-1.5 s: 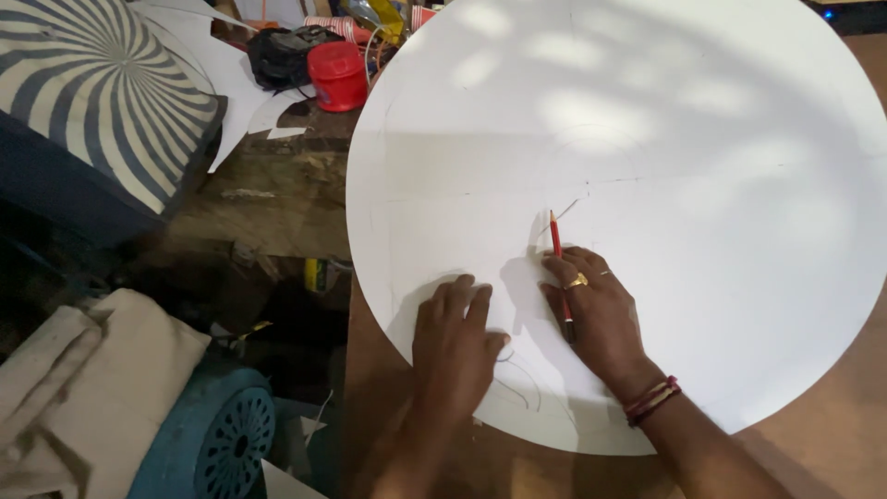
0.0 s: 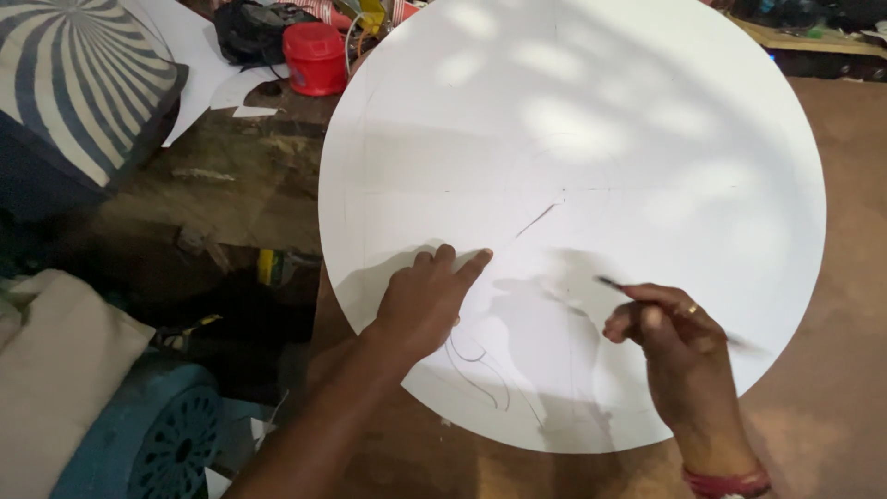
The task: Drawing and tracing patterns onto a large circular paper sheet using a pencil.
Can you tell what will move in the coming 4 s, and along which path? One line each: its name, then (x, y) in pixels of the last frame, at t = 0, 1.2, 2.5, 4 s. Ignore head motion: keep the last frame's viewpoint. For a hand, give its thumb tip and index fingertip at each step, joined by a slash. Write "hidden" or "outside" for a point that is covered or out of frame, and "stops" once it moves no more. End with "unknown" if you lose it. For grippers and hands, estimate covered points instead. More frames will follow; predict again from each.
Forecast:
red pencil: (663, 309) (545, 274) (518, 299) (545, 274)
right hand: (642, 317)/(634, 294) (531, 257)/(530, 251) (508, 285)/(504, 269) (514, 287)/(511, 278)

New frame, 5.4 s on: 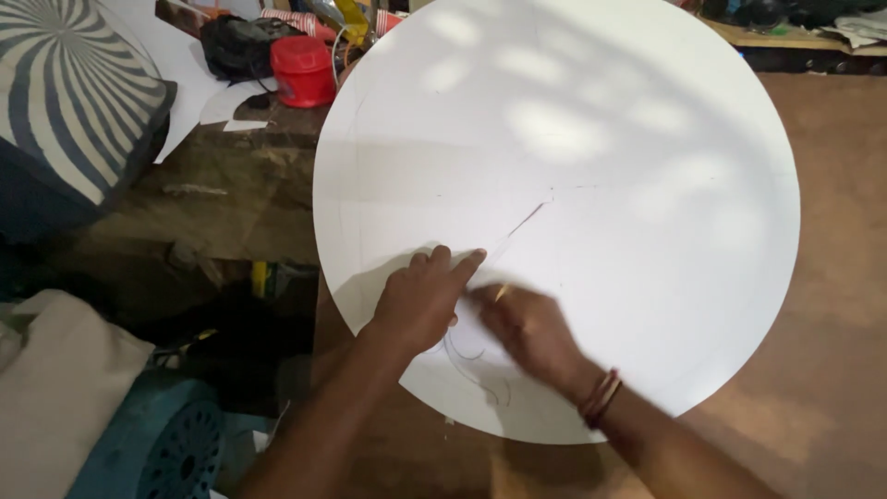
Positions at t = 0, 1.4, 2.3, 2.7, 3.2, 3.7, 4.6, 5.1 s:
red pencil: (504, 316) (505, 324) (523, 335) (563, 377) (589, 401) (602, 417) (606, 432) (590, 396)
right hand: (496, 295)/(490, 278) (493, 308)/(485, 293) (500, 337)/(491, 324) (538, 379)/(528, 367) (557, 409)/(551, 401) (573, 423)/(563, 412) (572, 433)/(564, 427) (563, 410)/(552, 400)

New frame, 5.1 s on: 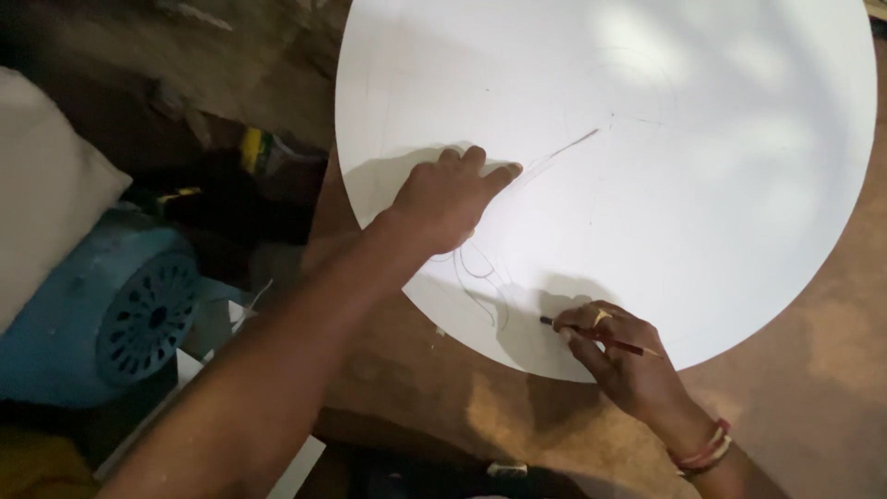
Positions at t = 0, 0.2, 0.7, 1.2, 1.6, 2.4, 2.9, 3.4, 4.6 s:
red pencil: (600, 337) (596, 355) (605, 336) (599, 339) (579, 318) (541, 272) (541, 273) (564, 212) (580, 211)
left hand: (464, 206)/(512, 166) (463, 207)/(511, 165) (460, 208)/(511, 165) (461, 207)/(510, 166) (471, 200)/(507, 171) (468, 200)/(507, 169) (469, 201)/(508, 169) (476, 199)/(514, 169) (461, 225)/(517, 172)
right hand: (567, 344)/(559, 331) (566, 357)/(560, 348) (575, 333)/(571, 319) (565, 343)/(565, 337) (550, 324)/(544, 313) (518, 280)/(513, 266) (514, 271)/(509, 258) (530, 219)/(525, 208) (562, 196)/(561, 187)

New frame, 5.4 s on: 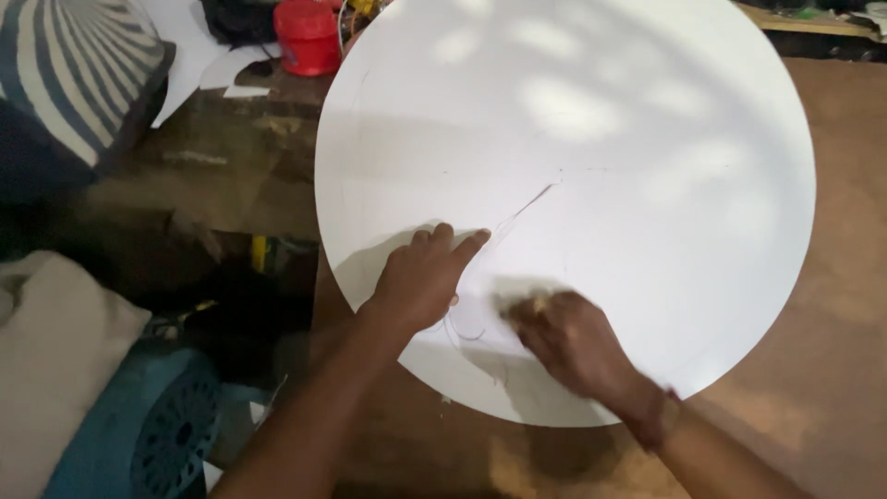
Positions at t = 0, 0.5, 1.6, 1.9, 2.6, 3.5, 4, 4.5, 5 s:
red pencil: (543, 323) (558, 361) (567, 353) (584, 367) (593, 402) (575, 401) (590, 399) (589, 375) (598, 407)
right hand: (519, 317)/(513, 300) (525, 361)/(519, 354) (538, 355)/(530, 346) (559, 374)/(553, 368) (567, 409)/(560, 399) (556, 412)/(547, 411) (564, 406)/(557, 397) (564, 383)/(557, 372) (569, 411)/(563, 401)

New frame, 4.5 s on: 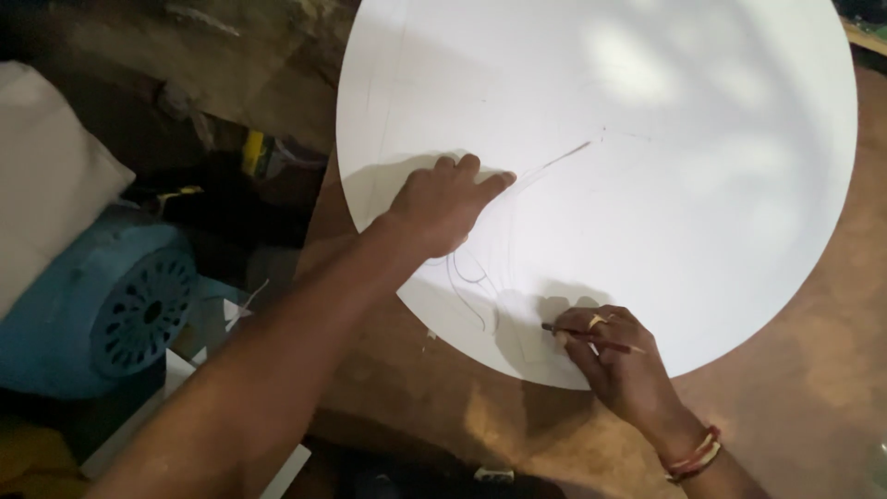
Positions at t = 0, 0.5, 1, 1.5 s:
red pencil: (593, 338) (593, 371) (597, 371) (598, 361)
right hand: (565, 341)/(561, 329) (561, 368)/(558, 358) (566, 367)/(563, 354) (571, 356)/(576, 353)

